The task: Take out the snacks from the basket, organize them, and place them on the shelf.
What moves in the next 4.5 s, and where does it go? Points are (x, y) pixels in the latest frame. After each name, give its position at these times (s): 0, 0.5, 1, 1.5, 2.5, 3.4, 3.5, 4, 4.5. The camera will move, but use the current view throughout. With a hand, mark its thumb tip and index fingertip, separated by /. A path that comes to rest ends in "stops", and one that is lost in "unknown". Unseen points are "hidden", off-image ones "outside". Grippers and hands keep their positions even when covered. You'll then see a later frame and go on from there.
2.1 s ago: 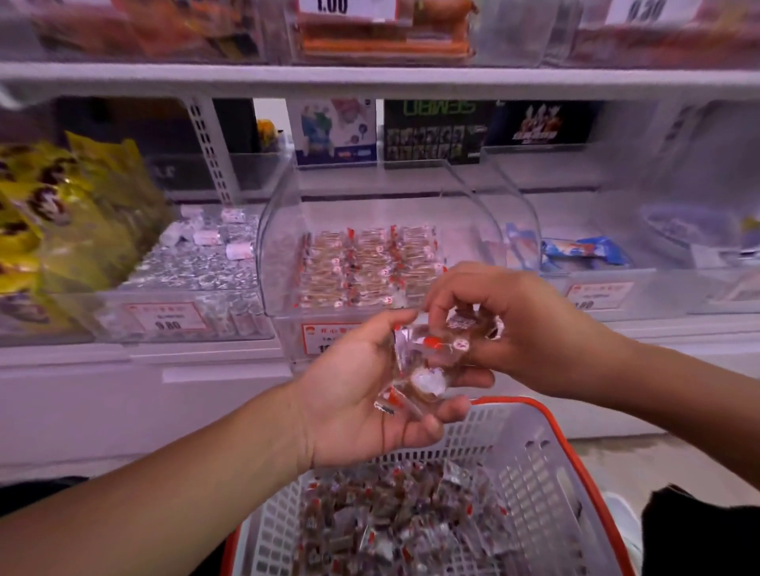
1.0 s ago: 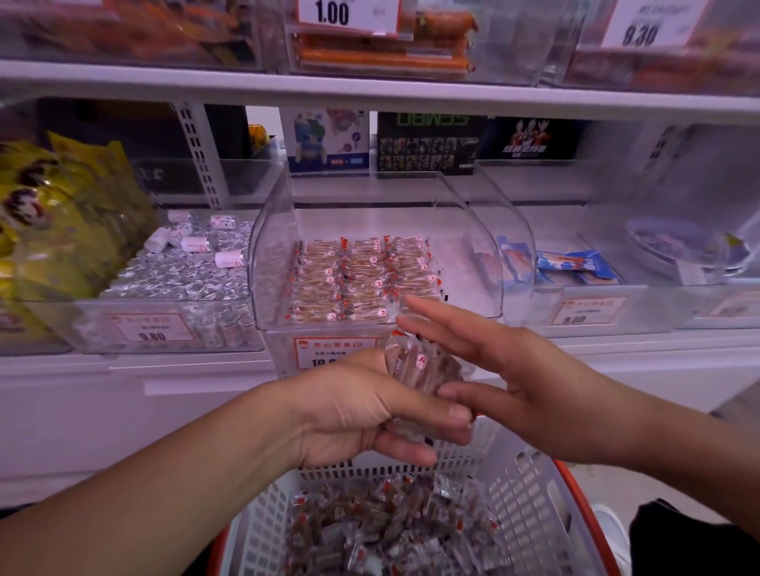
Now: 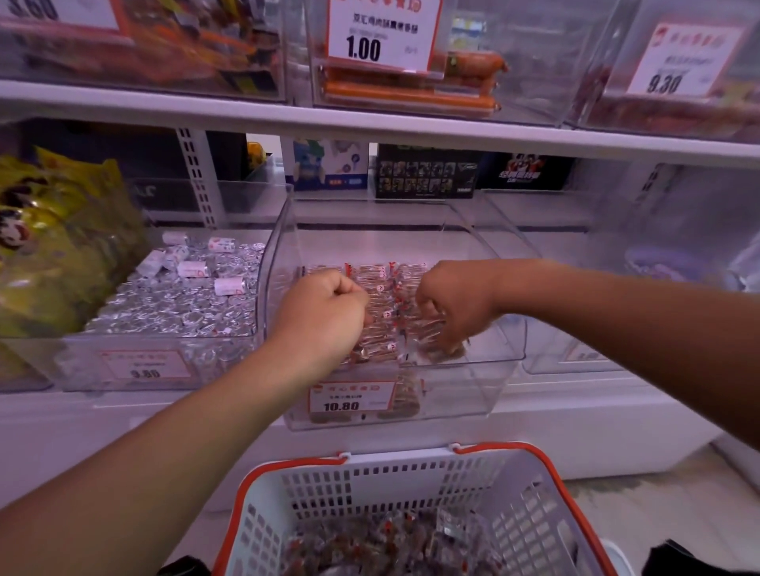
bunch of clear-wrapped brown snacks: hidden hidden hidden hidden hidden hidden hidden (426, 494) (464, 414)
left hand: (357, 295)/(369, 305) (376, 305)/(382, 313) (384, 572)/(364, 557) outside outside outside outside (411, 545)/(408, 538) (470, 461)/(486, 444)
right hand: (436, 352)/(438, 320) (440, 342)/(427, 320) (450, 549)/(444, 536) outside/(484, 574) outside outside outside (470, 513)/(440, 494) (525, 452)/(474, 382)

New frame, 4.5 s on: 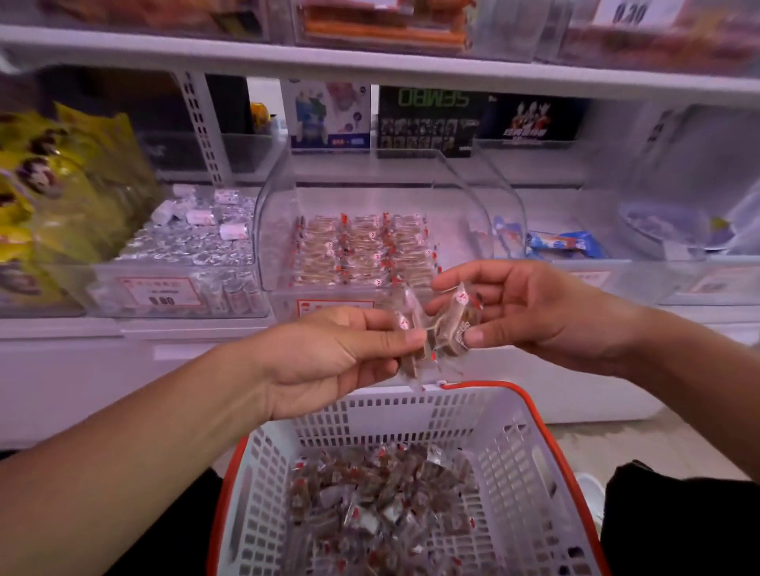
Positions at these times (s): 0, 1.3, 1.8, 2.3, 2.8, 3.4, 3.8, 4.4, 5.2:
bunch of clear-wrapped brown snacks: (431, 329) (435, 275) (422, 250) (421, 281) (421, 308) (428, 311) (428, 311) hidden hidden
left hand: (421, 347)/(437, 338) (426, 323)/(434, 262) (400, 276)/(410, 244) (379, 292)/(384, 282) (384, 291)/(383, 279) (398, 260)/(386, 261) (355, 511)/(348, 503) outside/(298, 561) (366, 533)/(356, 543)
right hand: (473, 348)/(436, 296) (440, 303)/(409, 237) (424, 254)/(420, 230) unknown

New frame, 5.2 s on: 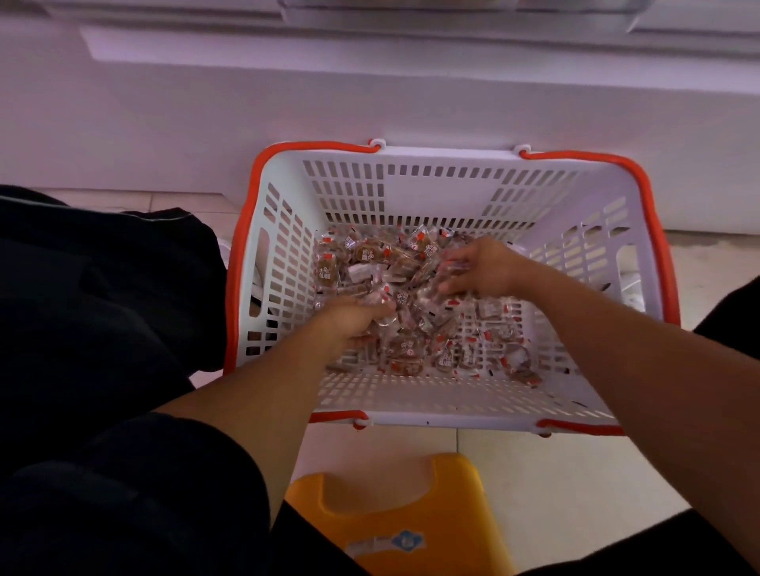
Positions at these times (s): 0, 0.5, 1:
bunch of clear-wrapped brown snacks: hidden (498, 151) outside
left hand: (397, 309)/(386, 316) (477, 83)/(494, 145) outside
right hand: (441, 292)/(441, 276) (577, 162)/(523, 153) unknown

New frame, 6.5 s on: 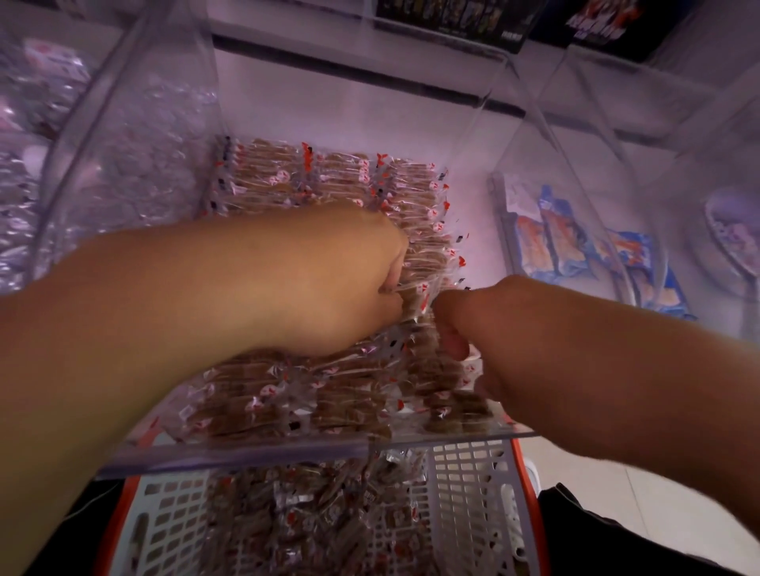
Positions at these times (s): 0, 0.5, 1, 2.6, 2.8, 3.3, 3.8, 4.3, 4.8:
clear-wrapped brown snack: hidden (419, 274) (284, 121) hidden hidden hidden hidden hidden hidden
bunch of clear-wrapped brown snacks: hidden hidden hidden hidden hidden hidden (322, 519) (328, 520) (320, 547)
left hand: (407, 298)/(374, 305) (411, 292)/(399, 290) (91, 205)/(159, 207) (288, 547)/(215, 520) (279, 521)/(208, 513) (281, 530)/(272, 533) (315, 517)/(300, 503) (304, 518)/(291, 513) (294, 537)/(296, 521)

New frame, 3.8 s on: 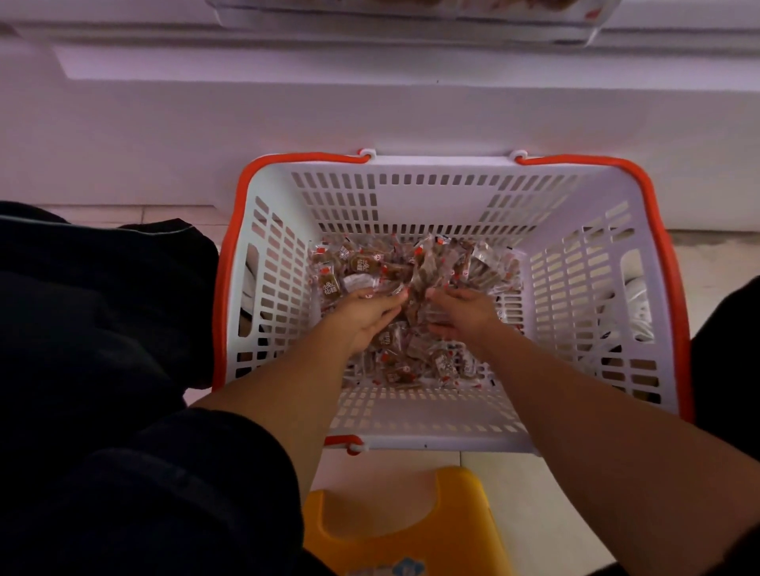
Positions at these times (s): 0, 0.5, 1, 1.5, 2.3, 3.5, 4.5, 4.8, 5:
bunch of clear-wrapped brown snacks: (413, 303) (419, 307) (415, 260) hidden hidden outside outside outside outside
left hand: (407, 294)/(391, 293) (396, 303)/(383, 302) (389, 252)/(390, 249) unknown
right hand: (426, 295)/(433, 298) (433, 323)/(439, 303) (436, 287)/(430, 253) unknown

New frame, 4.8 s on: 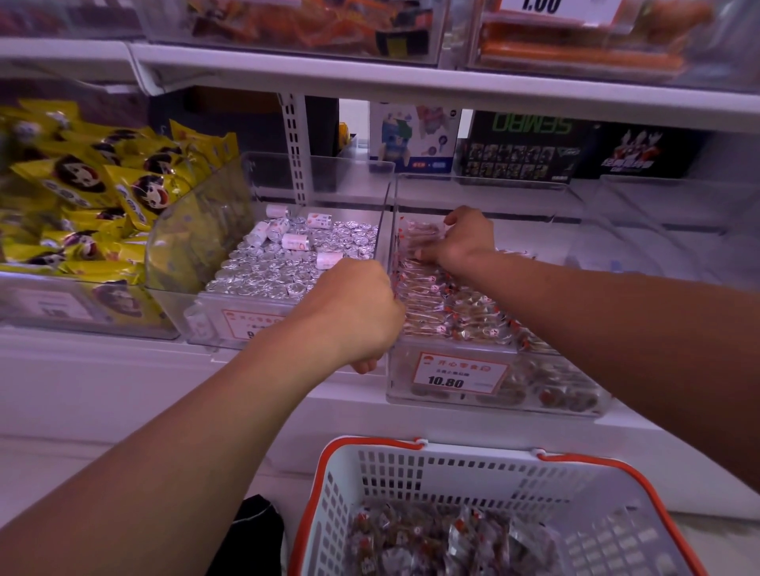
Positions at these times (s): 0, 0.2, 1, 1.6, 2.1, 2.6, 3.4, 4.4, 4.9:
bunch of clear-wrapped brown snacks: hidden hidden hidden hidden outside outside (551, 471) (561, 394) (472, 252)
left hand: (387, 302)/(380, 344) (386, 302)/(381, 343) (406, 351)/(360, 363) outside outside outside (555, 419)/(583, 499) (565, 467)/(555, 345) (416, 271)/(360, 300)
right hand: (413, 253)/(445, 226) (408, 248)/(442, 218) (456, 223)/(468, 220) outside outside outside (620, 500)/(605, 434) (561, 442)/(567, 326) (467, 270)/(473, 246)

